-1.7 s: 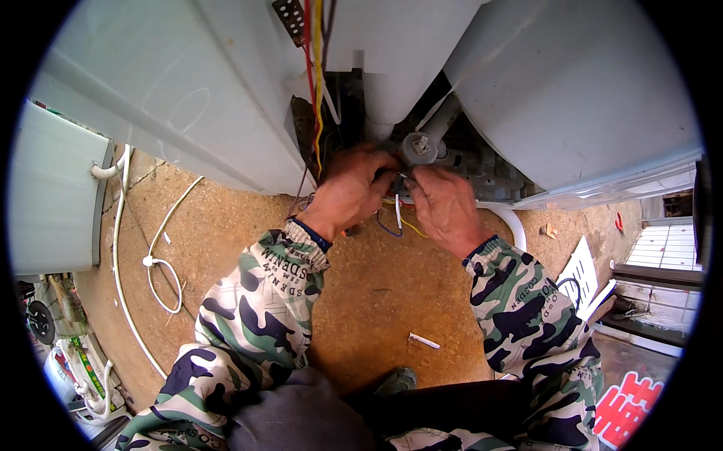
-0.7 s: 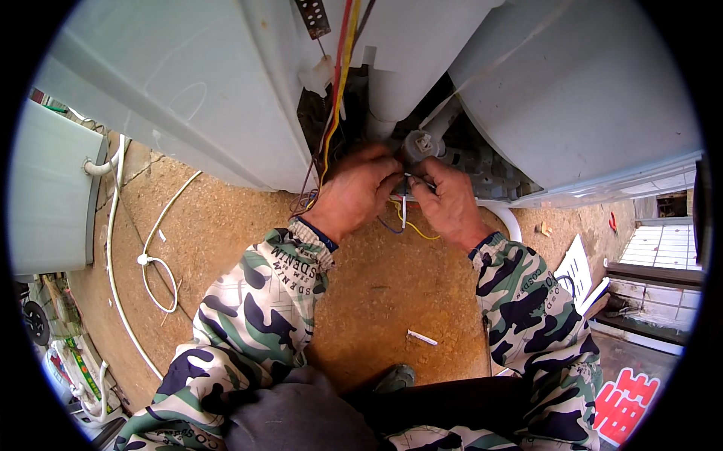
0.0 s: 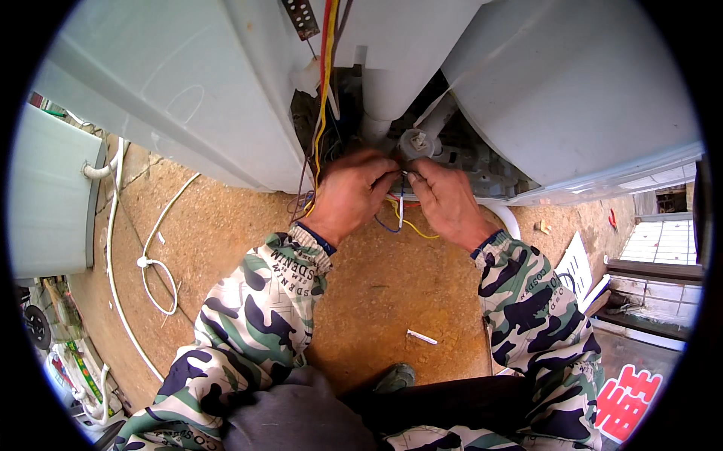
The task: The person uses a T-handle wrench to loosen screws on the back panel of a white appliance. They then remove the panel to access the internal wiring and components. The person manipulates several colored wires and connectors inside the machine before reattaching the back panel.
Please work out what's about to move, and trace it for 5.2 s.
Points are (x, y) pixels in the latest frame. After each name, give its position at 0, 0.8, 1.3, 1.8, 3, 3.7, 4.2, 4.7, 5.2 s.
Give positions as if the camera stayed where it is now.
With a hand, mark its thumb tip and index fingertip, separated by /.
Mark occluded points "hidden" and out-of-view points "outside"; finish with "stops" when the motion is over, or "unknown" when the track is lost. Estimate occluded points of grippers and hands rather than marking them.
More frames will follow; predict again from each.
bundle of colored wires: (321, 124) (331, 123) (336, 126) (335, 128) (334, 137) (332, 126) (343, 125) (346, 126) (338, 126)
yellow wire with white sleeve: (423, 233) (419, 236) (417, 252) (423, 247) (440, 245) (428, 242) (430, 243) (424, 225) (424, 236)
blue wire with white sleeve: (401, 214) (402, 216) (387, 221) (393, 217) (395, 207) stops
left hand: (393, 176)/(393, 166) (384, 176)/(397, 155) (393, 172)/(394, 164) (392, 171)/(392, 161) (393, 165)/(393, 156) (391, 166)/(391, 159) (391, 170)/(401, 149) (397, 169)/(406, 150) (389, 162)/(397, 147)
right hand: (414, 177)/(419, 176) (401, 180)/(411, 166) (412, 168)/(407, 177) (409, 173)/(404, 175) (448, 183)/(442, 189) (411, 172)/(412, 173) (424, 167)/(422, 165) (413, 165)/(422, 161) (417, 166)/(423, 170)

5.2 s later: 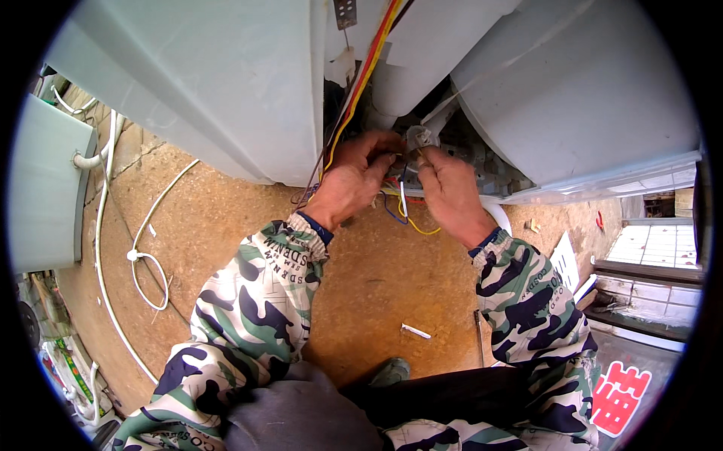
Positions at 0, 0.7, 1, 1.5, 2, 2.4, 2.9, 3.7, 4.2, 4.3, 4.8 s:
yellow wire with white sleeve: (425, 231) (421, 233) (423, 227) (416, 248) (424, 219) (432, 239) (434, 241) (428, 243) (433, 246) (435, 247) (437, 236)
blue wire with white sleeve: (403, 202) (403, 202) (403, 202) (387, 202) (403, 203) stops
left hand: (393, 158)/(400, 143) (394, 157)/(399, 146) (397, 158)/(401, 146) (391, 162)/(396, 149) (397, 161)/(402, 150) (395, 159)/(400, 152) (393, 160)/(396, 152) (397, 161)/(401, 154) stops
right hand: (420, 163)/(426, 166) (413, 168)/(416, 171) (413, 160)/(420, 159) (411, 161)/(409, 169) (416, 172)/(414, 157) (414, 165)/(415, 161) (405, 165)/(408, 158) (412, 171)/(416, 164) (413, 162)/(416, 171) (411, 166)/(412, 173) (414, 167)/(417, 164)

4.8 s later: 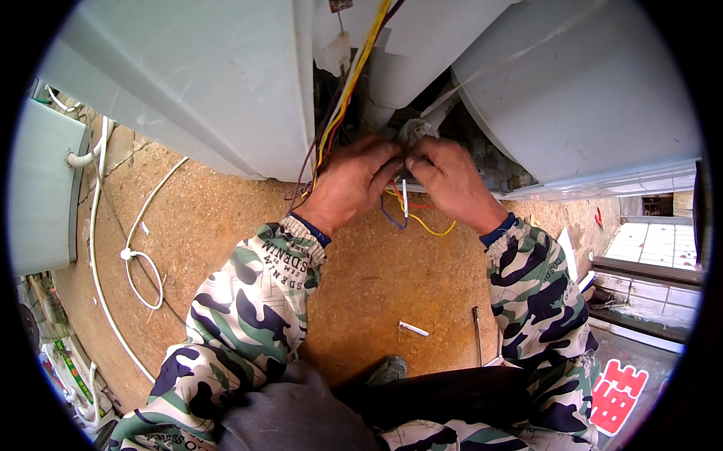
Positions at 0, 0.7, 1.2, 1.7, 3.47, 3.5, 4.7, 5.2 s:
yellow wire with white sleeve: (436, 233) (401, 189) (400, 189) (429, 232) (438, 232) (438, 232) (452, 216) (444, 227)
left hand: (394, 164)/(399, 151) (398, 168)/(402, 154) (397, 166)/(401, 159) (400, 148)/(401, 144) (396, 159)/(398, 148) stops
right hand: (413, 161)/(415, 159) (409, 171)/(416, 161) (410, 172)/(418, 164) (415, 149)/(415, 156) (412, 153)/(417, 154) (412, 155)/(418, 156) (436, 170)/(432, 175) (431, 164)/(430, 161)

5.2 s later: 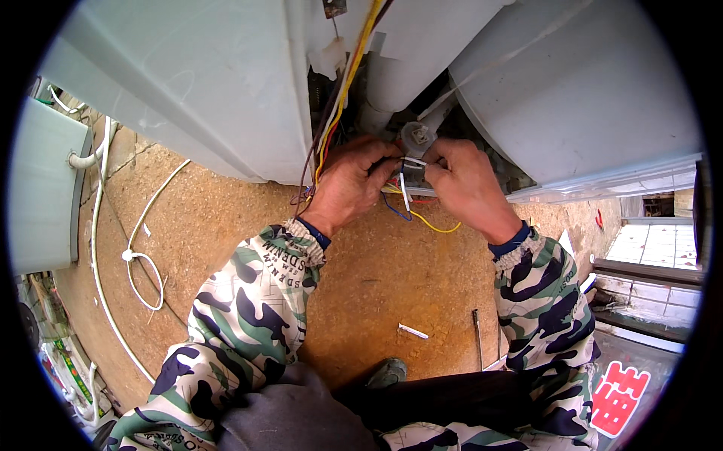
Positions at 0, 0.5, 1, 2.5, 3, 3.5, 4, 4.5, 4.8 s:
yellow wire with white sleeve: (442, 230) (434, 216) (441, 220) (426, 213) (422, 220) (427, 223) (439, 227) (430, 225) (424, 228)
right hand: (429, 167)/(428, 164) (426, 157)/(428, 153) (420, 163)/(419, 164) (418, 167)/(422, 166) (419, 163)/(425, 167) (419, 171)/(417, 174) (429, 176)/(416, 172) (422, 172)/(420, 173) (419, 177)/(413, 177)

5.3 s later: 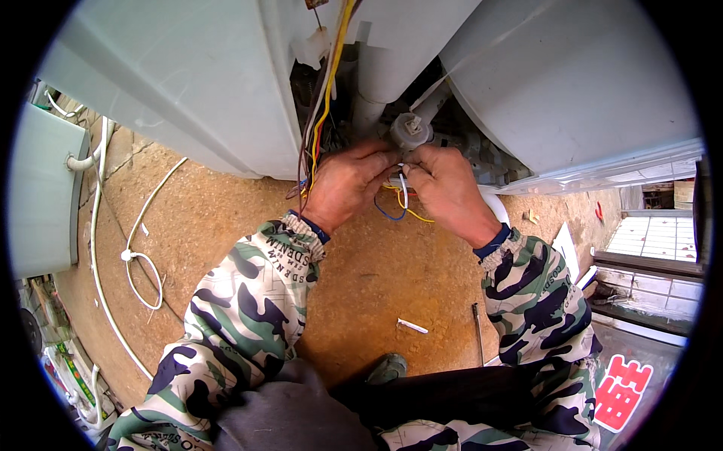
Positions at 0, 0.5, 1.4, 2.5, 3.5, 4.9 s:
bundle of colored wires: (319, 120) (318, 119) (318, 121) (317, 123) (306, 114) (325, 103)
yellow wire with white sleeve: (421, 219) (429, 225) (418, 210) (411, 211) (418, 237) (400, 214)
left hand: (389, 171)/(395, 156) (387, 167)/(392, 151) (382, 160)/(385, 148) (389, 168)/(398, 149) (373, 162)/(369, 162) (379, 141)/(385, 146)
right hand: (411, 167)/(410, 169) (412, 172)/(402, 172) (417, 167)/(422, 165) (413, 169)/(417, 168) (405, 162)/(405, 168) (400, 179)/(403, 179)

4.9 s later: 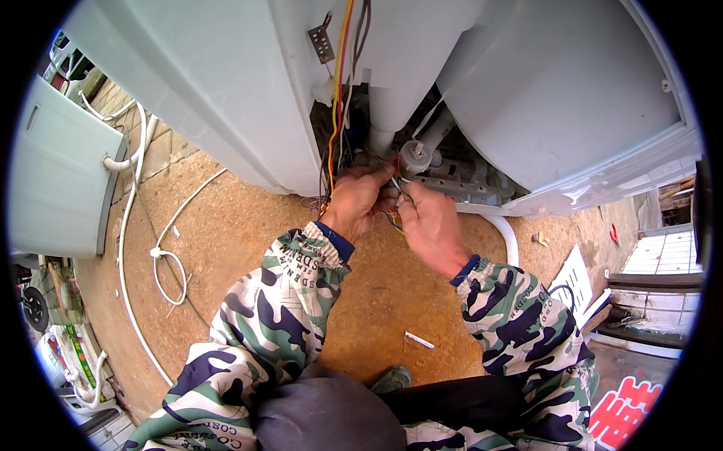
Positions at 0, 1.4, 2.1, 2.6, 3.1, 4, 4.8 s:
bundle of colored wires: (336, 133) (329, 138) (347, 144) stops
yellow wire with white sleeve: (396, 227) (414, 243) (419, 249) (419, 249) (419, 249) (407, 254) (401, 190)
blue wire with white sleeve: (401, 205) (401, 205) (401, 205) (401, 205) (401, 205) (384, 229) (388, 210)
left hand: (387, 165)/(393, 171) (381, 163)/(391, 171) (390, 266)/(389, 270) (391, 332)/(389, 322) (377, 224)/(384, 213) (385, 222)/(390, 226) (381, 204)/(389, 209)
right hand: (403, 199)/(406, 199) (420, 181)/(423, 188) (414, 188)/(420, 187) (409, 168)/(412, 164) (427, 191)/(427, 193) (425, 195)/(427, 193) (391, 226)/(391, 225)

